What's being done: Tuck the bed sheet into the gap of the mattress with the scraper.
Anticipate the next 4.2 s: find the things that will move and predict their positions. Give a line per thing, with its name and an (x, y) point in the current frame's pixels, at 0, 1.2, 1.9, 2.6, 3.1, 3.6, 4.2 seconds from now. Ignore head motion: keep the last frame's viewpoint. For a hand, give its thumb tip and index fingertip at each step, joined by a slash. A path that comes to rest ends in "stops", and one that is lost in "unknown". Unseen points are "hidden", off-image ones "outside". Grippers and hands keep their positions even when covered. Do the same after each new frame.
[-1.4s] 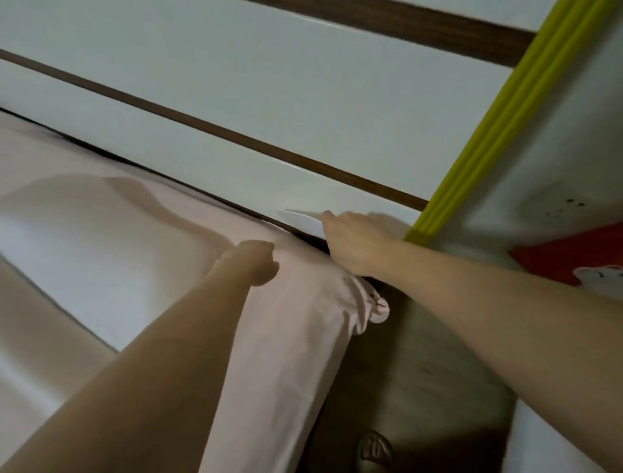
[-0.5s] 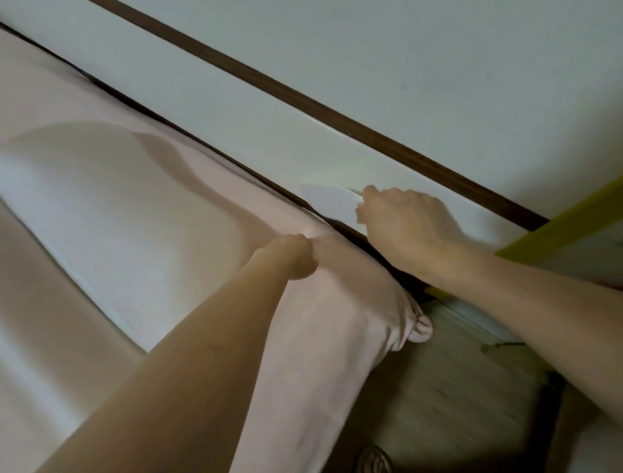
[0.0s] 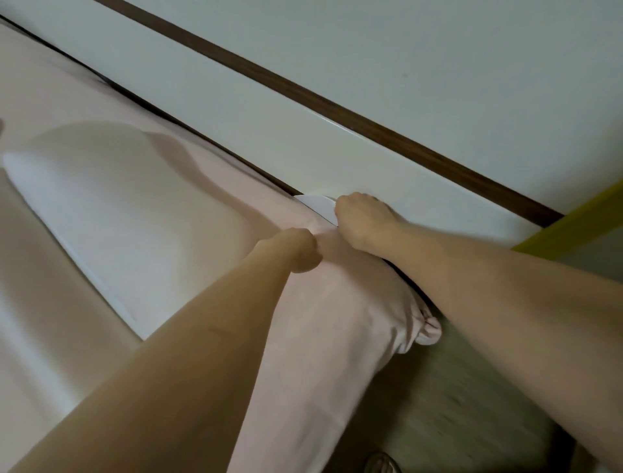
white plastic scraper: (321, 207) (441, 346) (430, 337) (436, 348) (428, 341) (403, 321) (411, 309)
pink bed sheet: (316, 336) (370, 299) (381, 318) (370, 316) (384, 303) (394, 289) (395, 293)
left hand: (314, 251)/(304, 252) (408, 320)/(410, 290) (398, 331)/(411, 322) (396, 325)/(413, 302) (408, 320)/(405, 311) (395, 327)/(401, 304) (392, 307)/(415, 288)
right hand: (351, 211)/(344, 209) (471, 363)/(469, 372) (432, 351)/(421, 346) (445, 366)/(438, 376) (431, 355)/(424, 368) (397, 335)/(391, 329) (400, 324)/(392, 322)

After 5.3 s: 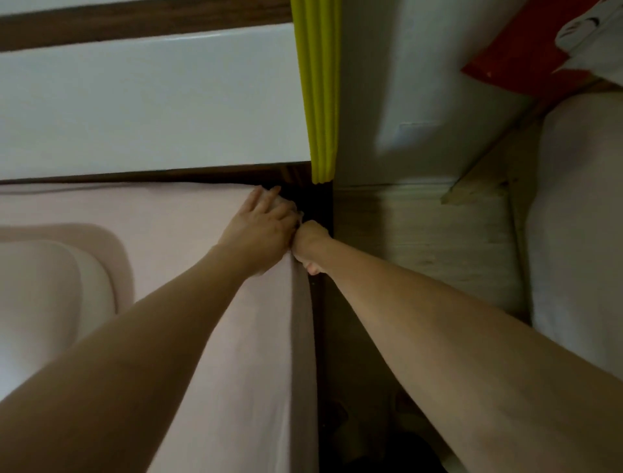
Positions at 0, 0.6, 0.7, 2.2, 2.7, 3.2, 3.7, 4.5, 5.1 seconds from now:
white plastic scraper: (300, 219) (326, 324) (311, 330) (319, 351) (302, 383) outside outside outside outside
pink bed sheet: (165, 234) (171, 379) (171, 379) (171, 379) (171, 379) (171, 379) (171, 379) outside outside
left hand: (290, 234)/(303, 207) (282, 304)/(282, 260) (284, 325)/(280, 279) (302, 457)/(277, 411) (292, 452)/(280, 409) outside outside outside outside
right hand: (293, 235)/(296, 238) (338, 325)/(337, 336) (315, 346)/(306, 362) (328, 371)/(331, 347) (303, 392)/(300, 397) outside outside outside outside

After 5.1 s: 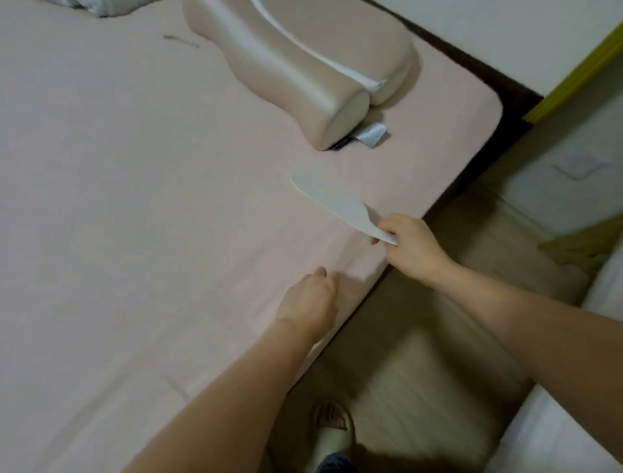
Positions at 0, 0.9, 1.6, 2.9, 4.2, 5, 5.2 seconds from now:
white plastic scraper: (336, 203) (385, 192) (153, 378) (113, 457) outside outside outside
pink bed sheet: (185, 224) (266, 205) (105, 264) (10, 379) outside outside outside
left hand: (334, 302)/(333, 284) (408, 234)/(407, 233) (199, 448)/(182, 384) outside outside outside outside
right hand: (393, 242)/(376, 243) (440, 203)/(435, 208) (218, 385)/(209, 373) (190, 468)/outside outside outside outside

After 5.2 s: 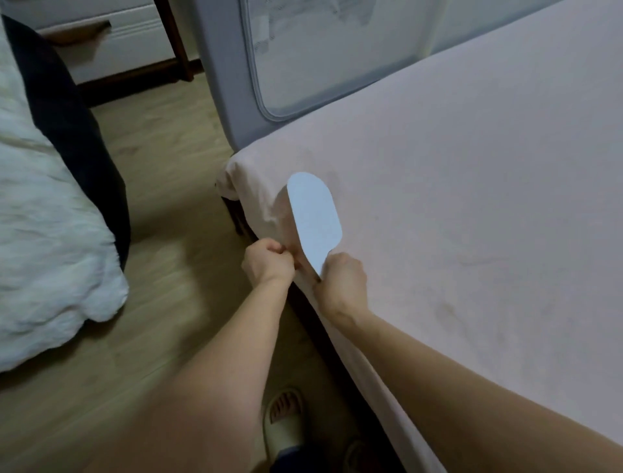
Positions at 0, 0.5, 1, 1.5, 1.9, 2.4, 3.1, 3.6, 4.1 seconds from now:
white plastic scraper: (315, 219) (264, 161) (246, 158) (590, 272) outside outside outside outside outside
pink bed sheet: (458, 215) (421, 181) (400, 179) (510, 273) (510, 273) (510, 273) outside outside outside
left hand: (278, 257)/(287, 253) (257, 189)/(260, 200) (202, 213)/(202, 216) (543, 298)/(537, 287) outside outside outside unknown
right hand: (325, 274)/(322, 278) (274, 208)/(277, 214) (266, 202)/(265, 207) (611, 312)/(586, 314) outside outside outside unknown

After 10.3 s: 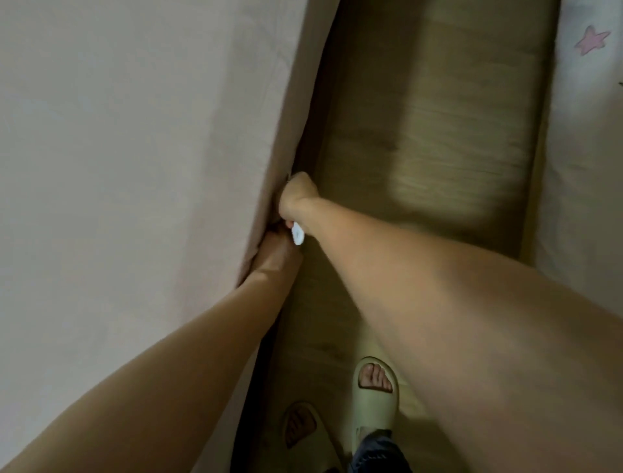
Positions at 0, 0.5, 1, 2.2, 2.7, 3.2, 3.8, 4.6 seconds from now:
white plastic scraper: hidden hidden (295, 198) hidden (256, 352) (283, 404) (288, 434) (237, 464)
pink bed sheet: hidden hidden (114, 202) hidden (45, 432) (48, 466) outside outside

